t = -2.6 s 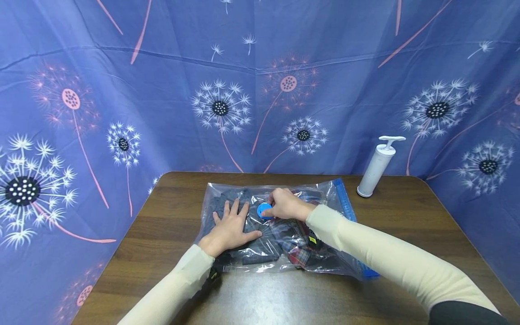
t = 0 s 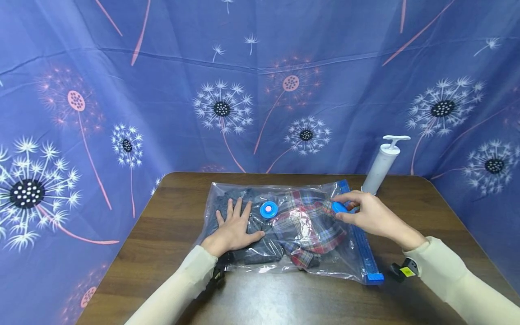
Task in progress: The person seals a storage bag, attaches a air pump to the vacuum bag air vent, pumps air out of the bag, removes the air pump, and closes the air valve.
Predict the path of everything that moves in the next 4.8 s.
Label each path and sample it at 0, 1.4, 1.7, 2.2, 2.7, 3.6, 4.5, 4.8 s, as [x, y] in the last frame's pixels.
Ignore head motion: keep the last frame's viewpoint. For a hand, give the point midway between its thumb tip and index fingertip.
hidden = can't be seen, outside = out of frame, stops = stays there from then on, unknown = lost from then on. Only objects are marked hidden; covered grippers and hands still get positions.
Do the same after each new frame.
round blue valve cap: [339, 209] [392, 237] stops
white hand air pump: [380, 169] [380, 169] [380, 169] [380, 169] [380, 169] [380, 169] [311, 157] [280, 164]
right hand: [341, 209] [395, 238] [395, 237] [407, 203] [409, 161] [387, 167] [313, 155] [281, 161]

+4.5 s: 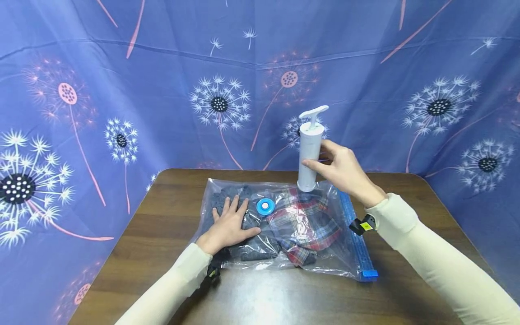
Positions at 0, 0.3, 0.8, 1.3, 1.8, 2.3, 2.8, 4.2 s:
white hand air pump: [310, 154] [278, 161] [263, 177] [263, 182] [264, 182] [263, 183] [264, 185] [264, 187]
right hand: [311, 153] [279, 159] [264, 173] [264, 183] [263, 175] stops

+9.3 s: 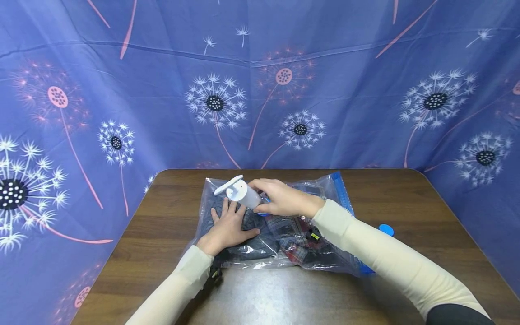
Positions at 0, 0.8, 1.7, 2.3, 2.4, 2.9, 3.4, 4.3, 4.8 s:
white hand air pump: [246, 195] [265, 180] [262, 185] stops
right hand: [253, 201] [263, 175] [258, 181] [262, 184] [261, 184] [257, 181] [261, 186] [261, 187] [260, 182]

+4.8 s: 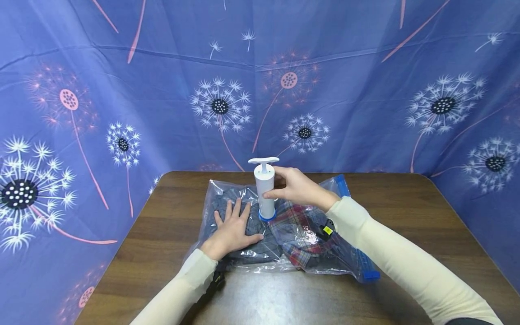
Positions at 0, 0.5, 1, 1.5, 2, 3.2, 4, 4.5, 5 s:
left hand: [260, 221] [261, 222] [261, 221] [261, 210] [277, 186] [278, 189] [278, 190] [277, 191] [274, 193]
right hand: [265, 186] [265, 188] [271, 176] [270, 179] [271, 176] [271, 160] stops

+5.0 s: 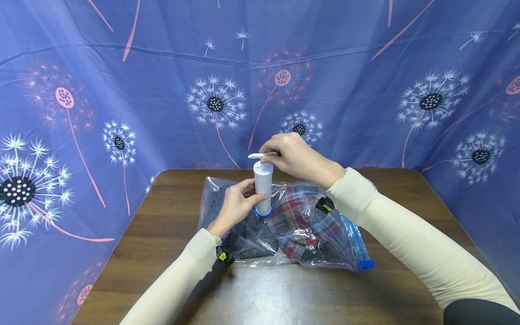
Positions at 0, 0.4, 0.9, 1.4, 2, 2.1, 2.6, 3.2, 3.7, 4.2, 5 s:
right hand: [265, 159] [264, 149] [267, 84] [263, 136] [266, 162] [266, 158] [270, 101] [264, 123] [266, 162] [269, 164] [269, 105]

